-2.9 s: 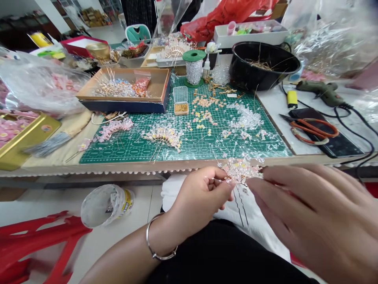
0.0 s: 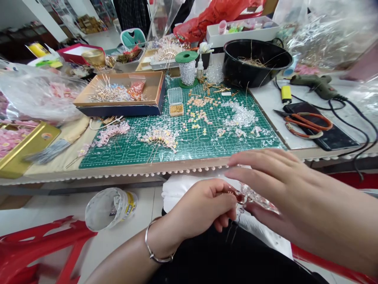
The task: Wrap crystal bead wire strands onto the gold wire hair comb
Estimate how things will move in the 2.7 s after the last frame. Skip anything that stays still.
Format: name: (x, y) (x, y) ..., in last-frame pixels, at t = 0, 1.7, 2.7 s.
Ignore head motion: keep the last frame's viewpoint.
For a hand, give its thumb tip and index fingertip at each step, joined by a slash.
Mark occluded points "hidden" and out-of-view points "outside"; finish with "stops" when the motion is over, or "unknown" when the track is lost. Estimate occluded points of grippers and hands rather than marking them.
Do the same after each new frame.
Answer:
gold wire hair comb with crystal beads: (245, 197) (239, 172) (231, 171)
left hand: (233, 201)/(233, 209) (231, 183)/(226, 190) (222, 188)/(222, 184)
right hand: (253, 198)/(233, 185) (264, 206)/(251, 193) (247, 199)/(237, 191)

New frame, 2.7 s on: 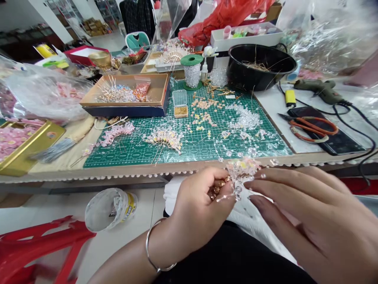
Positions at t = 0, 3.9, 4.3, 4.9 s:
gold wire hair comb with crystal beads: (239, 174) (316, 150) (297, 121) (287, 29)
orange-handled scissors: (308, 129) (308, 129) (308, 129) (300, 127)
left hand: (231, 190)/(231, 186) (310, 153)/(300, 166) (280, 127)/(276, 138) (278, 38)/(269, 57)
right hand: (257, 202)/(246, 193) (366, 178)/(336, 179) unknown

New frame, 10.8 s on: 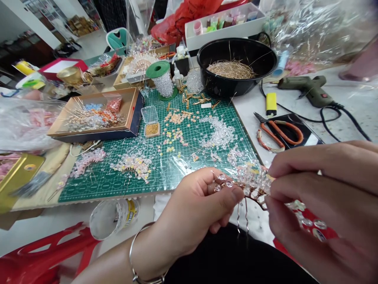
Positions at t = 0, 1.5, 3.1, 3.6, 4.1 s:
gold wire hair comb with crystal beads: (249, 180) (249, 181) (241, 186) (242, 189) (249, 186)
left hand: (246, 185)/(232, 195) (247, 185)/(239, 193) (242, 191)/(228, 199) (243, 193)/(230, 199) (246, 196)/(234, 204)
right hand: (264, 201)/(275, 202) (265, 193)/(278, 197) unknown

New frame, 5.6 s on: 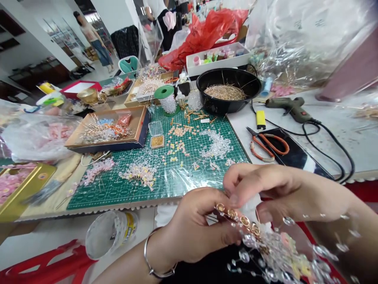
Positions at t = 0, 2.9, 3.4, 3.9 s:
gold wire hair comb with crystal beads: (273, 245) (217, 174) (213, 99) (221, 73)
orange-handled scissors: (267, 144) (267, 144) (263, 140) (264, 100)
left hand: (253, 232)/(239, 232) (203, 168)/(197, 177) (201, 110)/(202, 108) (217, 86)/(218, 94)
right hand: (255, 215)/(235, 208) (292, 154)/(277, 153) (262, 139)/(260, 132) (251, 111)/(257, 99)

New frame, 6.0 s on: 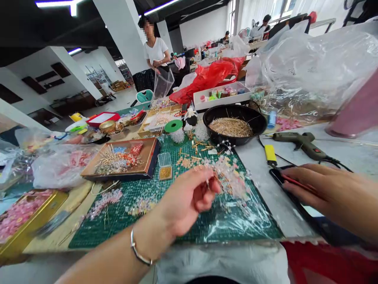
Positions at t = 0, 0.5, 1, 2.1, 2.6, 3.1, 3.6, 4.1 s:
gold wire hair comb with crystal beads: (230, 180) (244, 279) outside (248, 282) (242, 278) outside outside outside
small crystal bead wire strand: hidden (237, 213) (237, 213) (237, 213) (237, 213) (237, 213) (231, 208) (269, 183)
left hand: (213, 171)/(212, 182) (218, 269)/(219, 281) outside outside/(226, 282) (230, 280)/(226, 279) outside outside (221, 279)/(216, 281)
right hand: (290, 193)/(280, 187) outside/(249, 244) unknown

